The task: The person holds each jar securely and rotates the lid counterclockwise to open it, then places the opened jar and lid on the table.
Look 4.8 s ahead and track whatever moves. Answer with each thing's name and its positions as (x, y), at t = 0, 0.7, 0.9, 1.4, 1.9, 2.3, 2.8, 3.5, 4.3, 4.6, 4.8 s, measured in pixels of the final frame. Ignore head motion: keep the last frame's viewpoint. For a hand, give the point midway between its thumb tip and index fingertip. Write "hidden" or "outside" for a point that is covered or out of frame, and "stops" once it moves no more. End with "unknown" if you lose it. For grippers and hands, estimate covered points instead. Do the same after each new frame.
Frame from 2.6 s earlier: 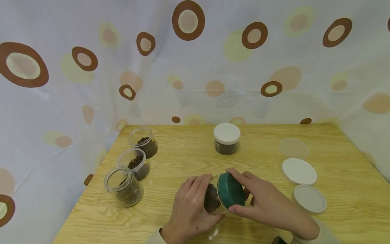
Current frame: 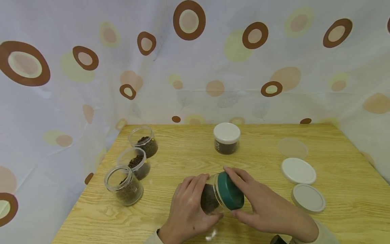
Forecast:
right hand: (228, 184) (232, 176) (228, 181) (226, 187) (225, 187) (226, 183) (228, 182) (228, 190) (236, 174) (232, 178) (230, 180)

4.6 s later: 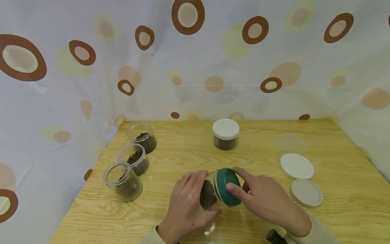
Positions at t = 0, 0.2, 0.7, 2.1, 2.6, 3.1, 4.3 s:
small glass jar of coffee beans: (208, 192) (209, 192) (208, 194) (185, 154) (171, 146) (166, 143) (168, 147)
green lid: (229, 187) (230, 188) (230, 190) (237, 184) (242, 185) (242, 186) (246, 188)
left hand: (219, 188) (219, 188) (219, 190) (192, 153) (179, 144) (172, 142) (171, 137)
right hand: (231, 174) (229, 176) (229, 187) (236, 180) (239, 181) (240, 182) (242, 184)

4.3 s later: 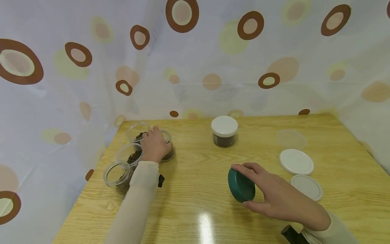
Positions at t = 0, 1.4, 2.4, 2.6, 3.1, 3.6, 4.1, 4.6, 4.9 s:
small glass jar of coffee beans: (166, 146) (158, 146) stops
green lid: (241, 186) (261, 147) (263, 149) stops
left hand: (169, 136) (202, 157) (204, 160) (205, 159) (206, 150) (207, 145) (218, 133) (228, 133) (225, 137)
right hand: (239, 181) (262, 144) (266, 148) (263, 147) (256, 154) (254, 172) (253, 175) (257, 175) (258, 177)

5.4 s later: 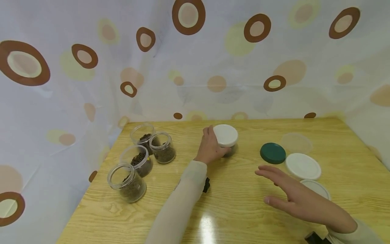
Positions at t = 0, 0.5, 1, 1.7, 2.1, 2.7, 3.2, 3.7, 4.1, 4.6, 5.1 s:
plastic jar with black label: (227, 148) (226, 151) (223, 150) (212, 160) (213, 165) (224, 175) (224, 180) (218, 181) stops
white ribbed screw lid: (225, 135) (226, 137) (224, 136) (219, 148) (223, 155) (238, 168) (239, 173) (233, 173) (233, 178) stops
left hand: (226, 135) (227, 137) (225, 136) (222, 147) (226, 156) (237, 168) (233, 173) (230, 173) stops
right hand: (262, 182) (260, 183) (260, 183) (255, 175) (246, 166) (241, 166) (238, 167) (233, 169) (233, 177) (231, 176) (237, 164)

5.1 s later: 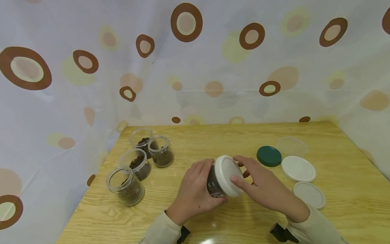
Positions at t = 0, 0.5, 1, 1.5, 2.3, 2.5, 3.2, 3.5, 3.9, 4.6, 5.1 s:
plastic jar with black label: (215, 183) (216, 185) (214, 186) (213, 186) (213, 188) (213, 189) (213, 189) (214, 191) (213, 192) stops
white ribbed screw lid: (229, 176) (230, 179) (229, 180) (228, 179) (229, 181) (229, 183) (228, 182) (230, 184) (228, 185) (227, 185) (230, 187)
left hand: (226, 177) (226, 179) (224, 179) (224, 179) (224, 181) (224, 182) (224, 183) (225, 183) (223, 184) (223, 185) (225, 187)
right hand: (234, 166) (230, 172) (229, 177) (232, 170) (229, 178) (231, 180) (234, 171) (230, 174) (229, 181) (230, 176) (230, 176)

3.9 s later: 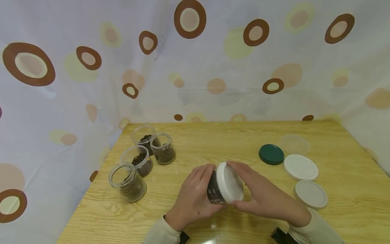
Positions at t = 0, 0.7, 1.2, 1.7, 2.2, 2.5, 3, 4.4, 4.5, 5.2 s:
right hand: (231, 179) (232, 173) (232, 173) (231, 181) (234, 169) (234, 169) (230, 180) (229, 176) (227, 179) (228, 181)

